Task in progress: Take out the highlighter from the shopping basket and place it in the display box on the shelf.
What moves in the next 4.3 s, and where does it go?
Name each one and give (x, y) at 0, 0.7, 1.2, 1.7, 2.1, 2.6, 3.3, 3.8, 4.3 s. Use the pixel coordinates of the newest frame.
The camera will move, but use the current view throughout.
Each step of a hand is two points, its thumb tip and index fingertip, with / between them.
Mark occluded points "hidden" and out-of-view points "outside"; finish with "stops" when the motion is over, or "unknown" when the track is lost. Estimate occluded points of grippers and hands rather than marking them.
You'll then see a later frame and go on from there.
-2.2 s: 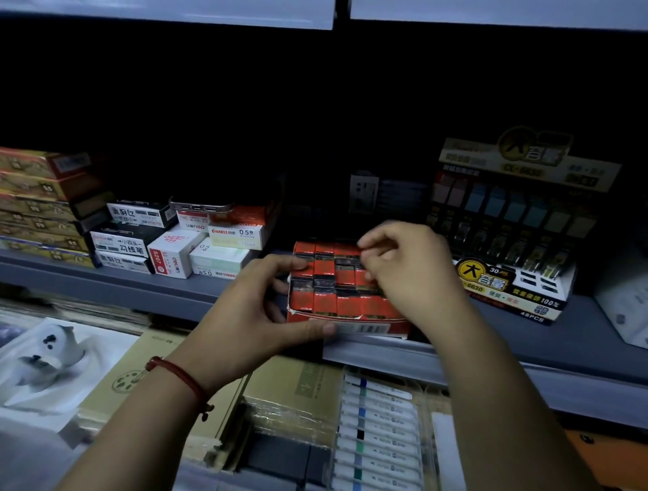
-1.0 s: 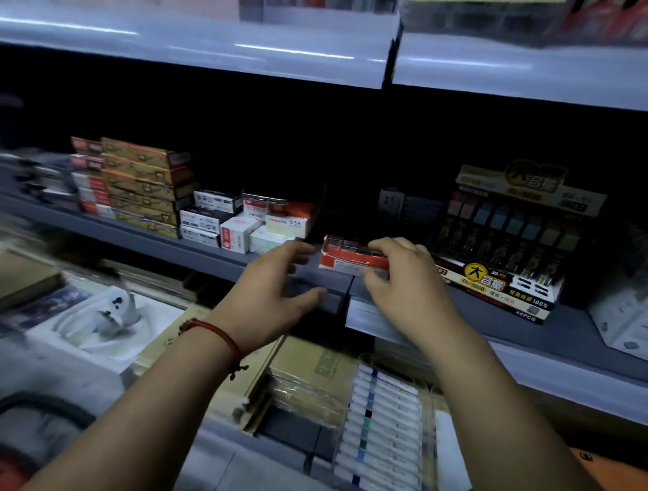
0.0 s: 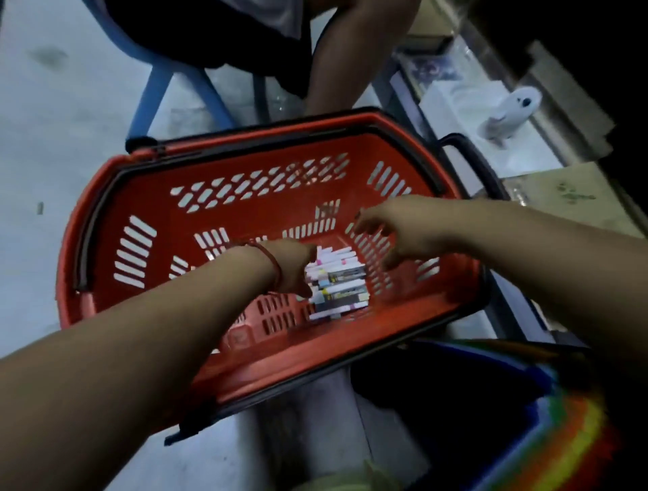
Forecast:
bunch of dark tubes with pastel caps: (338, 286) (335, 297) (332, 300) (329, 299) (330, 294) (326, 280) (309, 272) (311, 269) (313, 266)
white highlighter with purple band: (338, 311) (338, 311) (325, 303) (323, 306) (316, 306) (313, 310) (304, 296) (305, 293) (306, 290)
left hand: (317, 289)/(314, 252) (313, 321)/(319, 299) (315, 311)/(321, 300) (320, 315)/(321, 302) (297, 314)/(300, 308) (321, 299)/(313, 278) (306, 289)/(300, 283) (314, 293)/(310, 285) (310, 282)/(311, 281)
right hand: (386, 271)/(361, 228) (363, 294)/(348, 292) (350, 312)/(339, 298) (337, 313)/(346, 309) (337, 301)/(344, 288) (334, 297)/(343, 300) (318, 275)/(319, 275) (316, 271)/(323, 263) (320, 268)/(324, 269)

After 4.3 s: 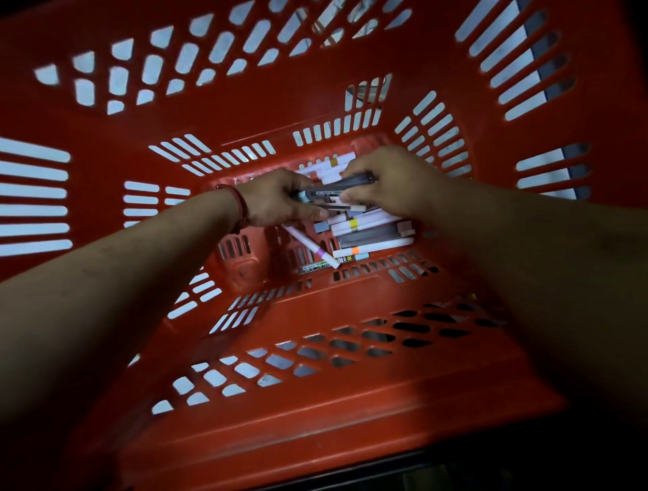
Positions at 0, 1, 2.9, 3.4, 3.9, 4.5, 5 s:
bunch of dark tubes with pastel caps: (332, 192) (321, 187) (336, 253) (330, 259) (338, 226) (311, 185) (311, 186)
white highlighter with purple band: (311, 246) (320, 252) (230, 253) stops
left hand: (327, 217)/(329, 215) (324, 168)/(328, 193) (323, 262)/(317, 254) (327, 271)/(322, 265) (354, 249)/(330, 228) (341, 199)/(335, 196) (340, 169)/(324, 174)
right hand: (342, 196)/(347, 197) (347, 188)/(341, 195) (397, 240)/(393, 231) (381, 207)/(380, 217) (350, 210)/(362, 224) (368, 154)/(365, 187) (375, 157)/(374, 184)

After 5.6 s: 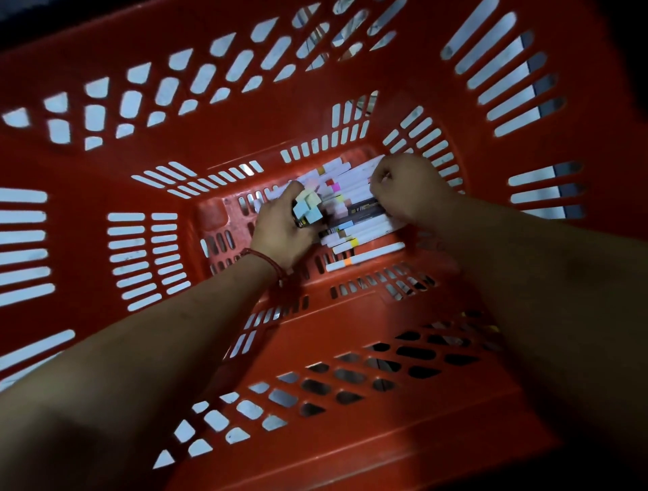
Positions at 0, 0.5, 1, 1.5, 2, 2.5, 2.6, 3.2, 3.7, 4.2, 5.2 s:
bunch of dark tubes with pastel caps: (308, 209) (312, 237) (319, 234) (297, 217) (293, 234) (292, 236) (292, 235) (310, 229) (278, 235) (269, 236) (311, 252)
left hand: (315, 218)/(312, 206) (313, 256)/(309, 226) (324, 249)/(318, 222) (321, 237)/(311, 230) (322, 232)/(316, 231) (322, 231)/(316, 228) (322, 230)/(316, 228) (324, 202)/(339, 218) (298, 243)/(297, 240) (281, 252)/(283, 251) (313, 262)/(327, 204)
right hand: (378, 182)/(375, 187) (374, 218)/(357, 203) (381, 234)/(359, 206) (370, 228)/(360, 202) (373, 232)/(359, 206) (367, 240)/(358, 213) (365, 251)/(358, 216) (303, 239)/(318, 232) (363, 226)/(363, 228) (353, 210)/(341, 200) (383, 218)/(376, 212)

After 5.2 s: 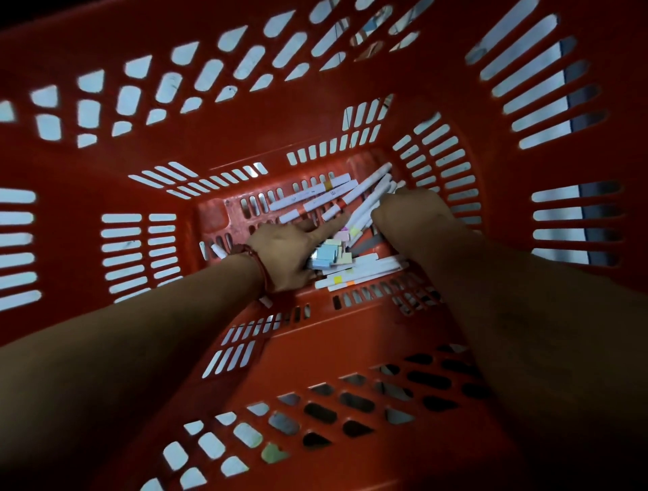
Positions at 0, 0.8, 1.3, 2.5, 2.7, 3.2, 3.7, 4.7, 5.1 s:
bunch of dark tubes with pastel caps: (325, 254) (314, 182) hidden hidden hidden hidden hidden hidden hidden
left hand: (325, 264)/(346, 205) (384, 165)/(349, 177) unknown
right hand: (402, 224)/(395, 217) (482, 230)/(475, 234) unknown

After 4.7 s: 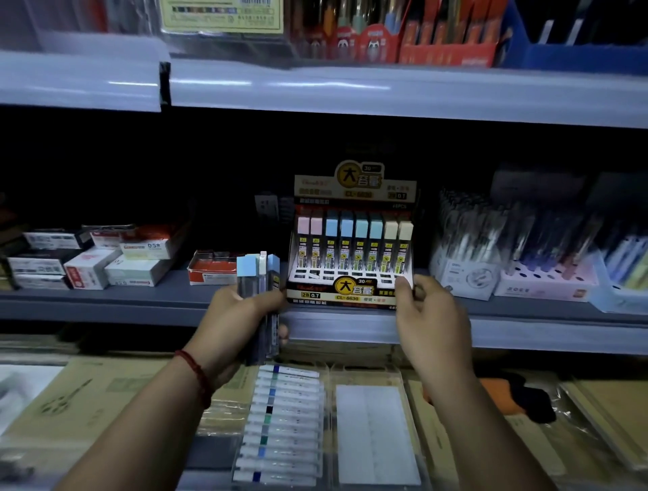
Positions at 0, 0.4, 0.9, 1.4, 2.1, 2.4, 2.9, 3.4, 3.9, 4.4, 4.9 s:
bunch of dark tubes with pastel caps: (260, 302) (258, 297) (275, 296) (262, 288) (263, 291) (263, 289) (260, 293) (256, 290) (262, 285) (266, 272) (273, 275)
dark tube with blue cap: (274, 294) (275, 289) (291, 284) (330, 233) (324, 243) (317, 245) stops
dark tube with blue cap: hidden hidden hidden hidden hidden hidden hidden hidden hidden (270, 270) (283, 261)
left hand: (290, 302)/(288, 299) (288, 297)/(286, 293) (310, 291)/(317, 287) (296, 292)/(290, 278) (296, 293)/(293, 277) (297, 292)/(293, 277) (294, 291)/(291, 277) (288, 279)/(280, 273) (296, 280)/(291, 276) (295, 284)/(286, 284) (299, 285)/(291, 272)
right hand: (401, 276)/(401, 283) (353, 280)/(357, 260) (287, 284)/(291, 276) (353, 235)/(353, 232) (340, 251)/(343, 221) (339, 255)/(334, 217) (338, 255)/(333, 219) (345, 254)/(338, 221) (310, 257)/(308, 242) (257, 278)/(279, 279) (279, 262)/(292, 266)

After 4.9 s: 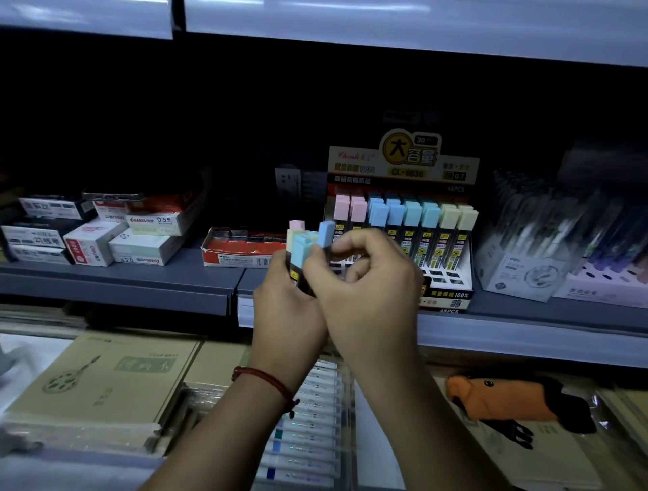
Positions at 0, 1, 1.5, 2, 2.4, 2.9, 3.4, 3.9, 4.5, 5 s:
bunch of dark tubes with pastel caps: (303, 261) (326, 276) (324, 277) (318, 273) (325, 278) (349, 301) (367, 297) (368, 299) (368, 297) (372, 300)
dark tube with blue cap: (325, 248) (429, 224) (406, 223) stops
dark tube with teal cap: hidden (324, 283) (323, 284) (319, 278) (322, 273) (394, 237) (452, 232) (437, 234) (420, 215) (420, 215)
left hand: (333, 276)/(324, 259) (357, 294)/(345, 275) (361, 291)/(349, 281) (349, 289)/(351, 271) (355, 300)/(347, 287) (380, 316)/(362, 304) (401, 312)/(386, 295) (403, 316)/(390, 297) (400, 314)/(390, 309) (412, 319)/(401, 301)
right hand: (313, 247)/(329, 253) (457, 213)/(471, 187) (413, 228)/(422, 187) (323, 273)/(324, 257) (318, 275)/(320, 230) (423, 212)/(424, 189) (477, 219)/(481, 198) (457, 221)/(453, 193) (359, 273)/(363, 260) (365, 278)/(363, 266)

